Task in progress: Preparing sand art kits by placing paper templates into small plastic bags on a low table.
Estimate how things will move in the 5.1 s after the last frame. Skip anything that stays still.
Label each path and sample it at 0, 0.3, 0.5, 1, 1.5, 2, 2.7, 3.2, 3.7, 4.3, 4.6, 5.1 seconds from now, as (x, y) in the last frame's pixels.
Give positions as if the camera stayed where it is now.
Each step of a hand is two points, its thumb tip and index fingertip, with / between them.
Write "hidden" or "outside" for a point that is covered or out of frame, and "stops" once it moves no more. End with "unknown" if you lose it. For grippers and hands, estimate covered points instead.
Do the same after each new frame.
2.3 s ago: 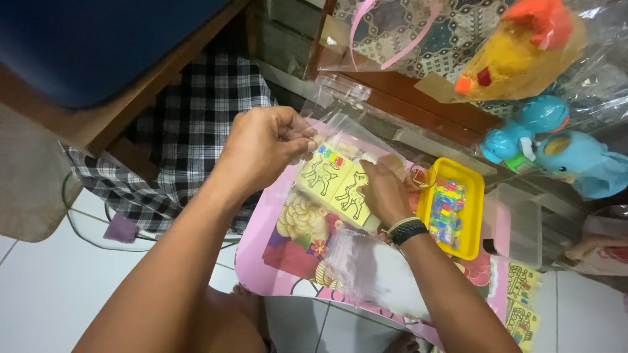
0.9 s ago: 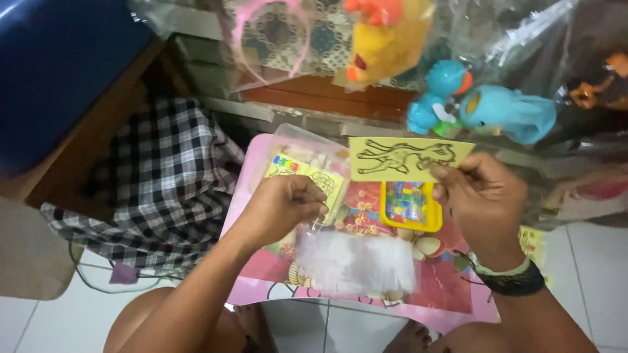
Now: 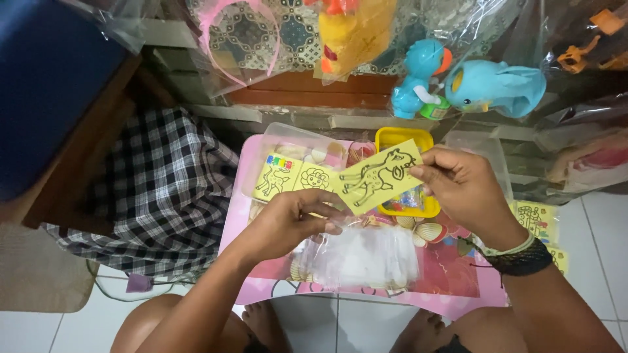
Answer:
yellow deer template card: (381, 176) (359, 194) (349, 208) (330, 230) (330, 219) (307, 208) (317, 206) (330, 212) (335, 217) (339, 225) (324, 213) (296, 200)
small clear plastic bag: (331, 224) (333, 222) (338, 222) (332, 225) (333, 210) (311, 194) (323, 193) (336, 202) (340, 209) (342, 216) (328, 203) (299, 190)
strip of colored sand packets: hidden hidden hidden hidden hidden (389, 179) (421, 160) (372, 176) (353, 205) (343, 234) (323, 225) (293, 212)
left hand: (329, 227)/(341, 203) (332, 219)/(339, 204) (334, 219)/(339, 207) (335, 218)/(338, 210) (324, 220)/(326, 212) (298, 207)/(294, 208) (311, 209)/(306, 205) (320, 218)/(318, 210) (327, 224)/(326, 216) (343, 229)/(333, 230) (319, 205)/(305, 219) (292, 191)/(277, 206)
right hand: (416, 169)/(411, 174) (395, 184)/(394, 180) (381, 200)/(380, 198) (351, 216)/(349, 208) (357, 200)/(357, 195) (391, 185)/(386, 170) (427, 158)/(428, 153) (383, 180)/(380, 174) (370, 200)/(364, 199) (364, 200)/(353, 201) (371, 179)/(361, 174) (355, 161)/(363, 150)

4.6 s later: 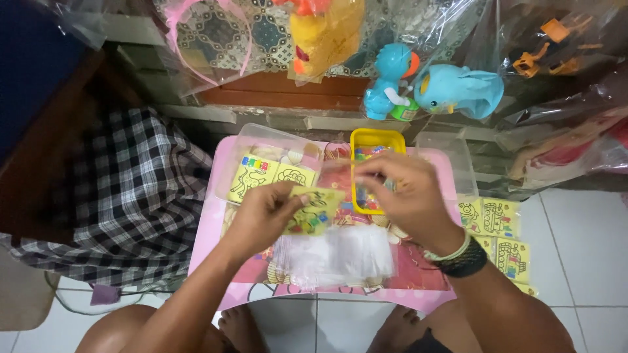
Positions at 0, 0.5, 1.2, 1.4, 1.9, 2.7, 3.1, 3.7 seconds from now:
yellow deer template card: (314, 211) (288, 198) (286, 194) (291, 196) (315, 206) (318, 212) stops
small clear plastic bag: (318, 201) (291, 188) (289, 181) (295, 185) (319, 198) (322, 201) (317, 209) (318, 202)
strip of colored sand packets: (313, 223) (283, 210) (279, 207) (286, 207) (309, 217) (320, 228) stops
thin wooden stick: hidden (350, 151) (350, 152) (362, 143) (334, 182) hidden hidden hidden
left hand: (309, 203)/(295, 217) (282, 189)/(266, 205) (271, 187)/(266, 196) (275, 190)/(265, 199) (304, 203)/(287, 211) (312, 201)/(294, 218) (304, 193)/(318, 192) (292, 189)/(277, 133)
right hand: (360, 176)/(350, 172) (344, 159)/(352, 148) (353, 151)/(352, 148) (383, 139)/(378, 133) (355, 180)/(350, 171) (353, 183)/(367, 129) (335, 192)/(326, 189) (351, 169)/(334, 178)

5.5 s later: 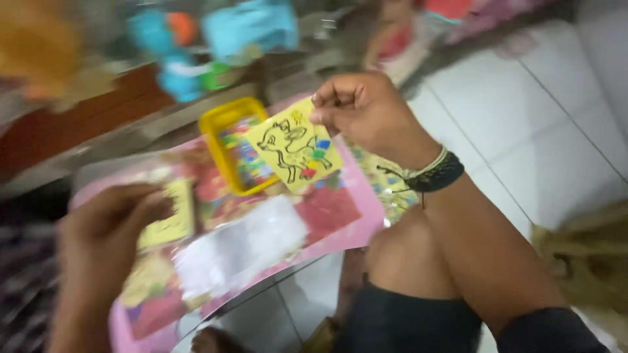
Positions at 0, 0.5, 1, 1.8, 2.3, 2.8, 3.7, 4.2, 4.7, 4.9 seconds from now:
yellow deer template card: (294, 145) (463, 192) (437, 171) stops
small clear plastic bag: (294, 145) (463, 192) (437, 171) stops
small clear plastic bag: hidden hidden hidden hidden hidden (230, 236) (205, 222) (206, 234) (200, 243) (208, 254)
strip of colored sand packets: (316, 160) (465, 205) hidden hidden hidden hidden hidden hidden hidden hidden
right hand: (318, 119)/(315, 110) (473, 180)/(472, 179) (459, 181)/(462, 175) (227, 219)/(219, 214) (233, 215)/(229, 214) (238, 219)/(235, 216) (214, 201)/(211, 211) (205, 215)/(193, 186) (214, 214)/(213, 212) (214, 222)/(211, 219)

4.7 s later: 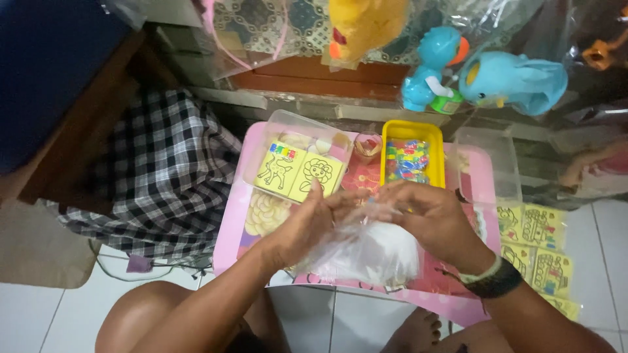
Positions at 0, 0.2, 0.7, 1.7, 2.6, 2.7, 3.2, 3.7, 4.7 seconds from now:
yellow deer template card: (280, 169) (280, 169) (280, 169) (280, 169) (282, 168) (278, 167) (312, 149) (406, 107) (399, 134)
small clear plastic bag: (351, 230) (358, 244) (354, 220) (227, 102) (213, 106) (211, 105) (223, 106) (273, 109) (341, 186)
strip of colored sand packets: (283, 151) (283, 151) (283, 151) (283, 151) (287, 146) (283, 145) (327, 129) (441, 101) (431, 132)
left hand: (330, 183)/(371, 194) (364, 238)/(382, 224) (349, 211)/(346, 203) (226, 137)/(216, 126) (206, 137)/(204, 125) (205, 137)/(202, 125) (218, 133)/(212, 121) (268, 143)/(266, 134) (334, 184)/(340, 163)
right hand: (379, 216)/(382, 214) (385, 225)/(388, 222) (368, 221)/(370, 197) (286, 172)/(298, 142) (305, 151)/(309, 144) (305, 148)/(307, 142) (346, 136)/(350, 130) (452, 128)/(456, 123) (447, 141)/(447, 133)

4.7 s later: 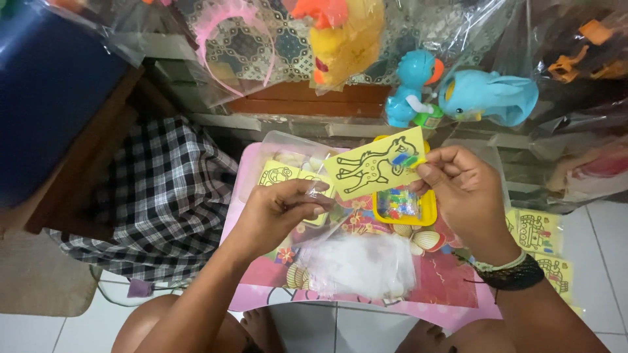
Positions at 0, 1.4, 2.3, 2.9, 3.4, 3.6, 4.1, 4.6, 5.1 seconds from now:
yellow deer template card: (377, 164) (356, 212) (347, 206) (349, 208) (356, 204) (352, 212) (352, 225) (332, 224) (281, 185)
small clear plastic bag: (326, 214) (349, 227) (347, 206) (351, 204) (358, 196) (355, 201) (355, 212) (336, 212) (285, 167)
strip of colored sand packets: (405, 161) (363, 193) (367, 206) (367, 205) (357, 217) (356, 225) (352, 236) (331, 238) (286, 200)
left hand: (319, 211)/(324, 192) (339, 223)/(348, 203) (335, 223)/(328, 215) (339, 223)/(341, 210) (341, 217)/(346, 204) (336, 216)/(342, 207) (342, 220)/(352, 204) (322, 228)/(326, 221) (280, 191)/(280, 182)
right hand: (422, 168)/(422, 161) (388, 196)/(380, 191) (378, 203)/(368, 200) (377, 201)/(371, 189) (392, 182)/(391, 164) (383, 188)/(379, 184) (380, 202)/(376, 198) (396, 167)/(390, 174) (388, 172)/(386, 166)

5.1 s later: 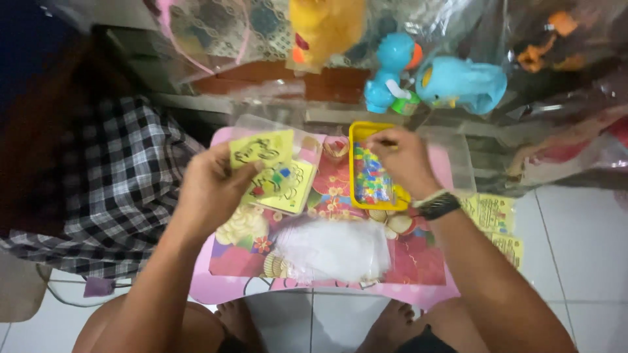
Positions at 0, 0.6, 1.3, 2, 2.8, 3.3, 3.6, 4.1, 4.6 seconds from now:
yellow deer template card: (263, 165) (261, 175) (277, 169) (314, 185) (325, 195) (317, 200) (315, 201) (321, 200) (315, 195)
small clear plastic bag: (266, 145) (264, 150) (282, 146) (319, 177) (329, 179) (321, 185) (319, 185) (324, 184) (317, 185)
strip of colored sand packets: (270, 181) (265, 190) (277, 183) (315, 196) (324, 212) (324, 214) (322, 216) (326, 217) (320, 209)
thin wooden stick: hidden (336, 146) (356, 135) (331, 171) hidden hidden hidden hidden hidden
left hand: (262, 171)/(262, 162) (255, 182)/(257, 175) (272, 176)/(273, 164) (304, 197)/(307, 177) (314, 201)/(321, 191) (300, 175)/(316, 181) (293, 169)/(310, 170) (310, 184)/(317, 167) (302, 182)/(307, 159)
right hand: (372, 147)/(370, 141) (334, 148)/(336, 145) (371, 127)/(373, 117) (345, 159)/(348, 158) (350, 175)/(351, 168) (341, 175)/(348, 143) (348, 164)/(341, 173) (354, 154)/(350, 170) (342, 183)/(341, 159)

